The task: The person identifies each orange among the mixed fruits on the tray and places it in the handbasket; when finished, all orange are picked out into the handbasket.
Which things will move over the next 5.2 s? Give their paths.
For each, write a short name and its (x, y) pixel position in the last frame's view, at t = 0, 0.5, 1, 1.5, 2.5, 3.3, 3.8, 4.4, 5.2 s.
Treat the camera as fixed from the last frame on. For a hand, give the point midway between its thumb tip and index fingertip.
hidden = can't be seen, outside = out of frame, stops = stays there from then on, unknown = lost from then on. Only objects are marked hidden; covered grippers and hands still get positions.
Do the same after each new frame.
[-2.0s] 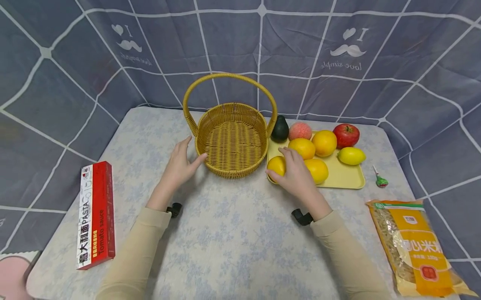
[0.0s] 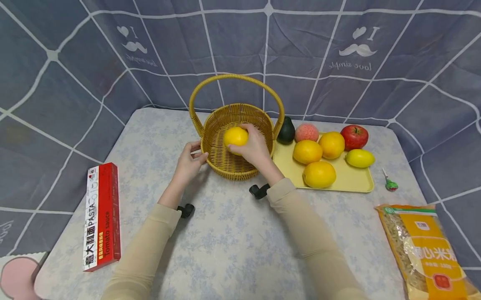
orange: (236, 138) (222, 140) (222, 139) (223, 142) (228, 142) stops
right hand: (232, 135) (218, 136) (216, 136) (220, 136) (280, 150) (326, 164) (321, 169) (318, 174) (312, 170)

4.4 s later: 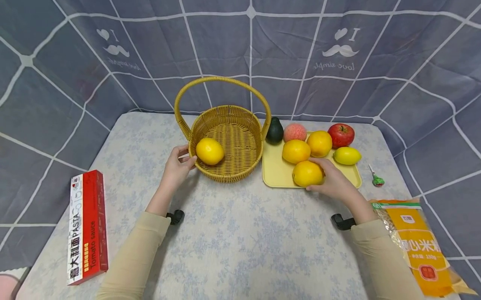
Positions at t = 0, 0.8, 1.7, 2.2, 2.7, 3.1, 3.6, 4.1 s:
orange: (307, 174) (301, 170) (229, 156) (218, 160) (214, 157) stops
right hand: (306, 173) (300, 170) (226, 154) (216, 157) (212, 154) (209, 152) (208, 151) (213, 148)

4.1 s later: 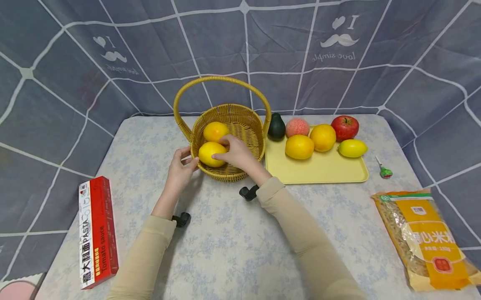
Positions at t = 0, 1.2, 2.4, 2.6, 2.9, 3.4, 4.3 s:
orange: (299, 148) (299, 148) (297, 147) (297, 147) (297, 147) (293, 148) (251, 143)
right hand: (213, 148) (299, 143) (295, 143) (295, 144) (294, 145) (291, 146) (249, 139)

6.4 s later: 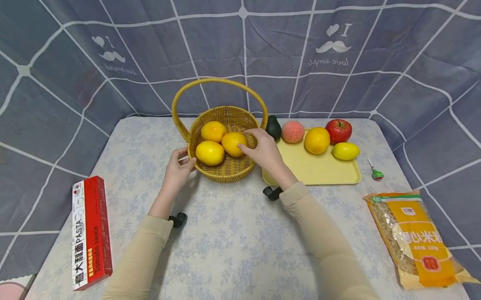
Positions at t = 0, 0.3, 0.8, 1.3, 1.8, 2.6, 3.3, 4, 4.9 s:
orange: (316, 141) (316, 141) (316, 141) (316, 141) (316, 141) (316, 142) (316, 143) (302, 144) (245, 149)
right hand: (239, 138) (254, 140) (290, 138) (314, 134) (318, 132) (317, 136) (318, 139) (305, 141) (246, 147)

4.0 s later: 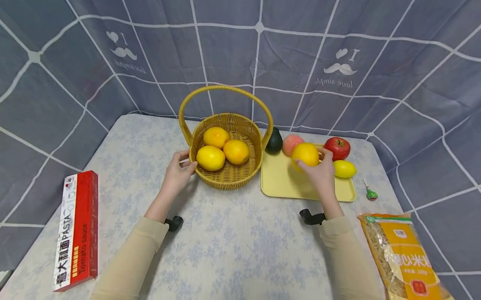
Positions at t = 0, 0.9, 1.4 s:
orange: (305, 157) (251, 156) (236, 164)
right hand: (307, 154) (249, 155) (233, 162)

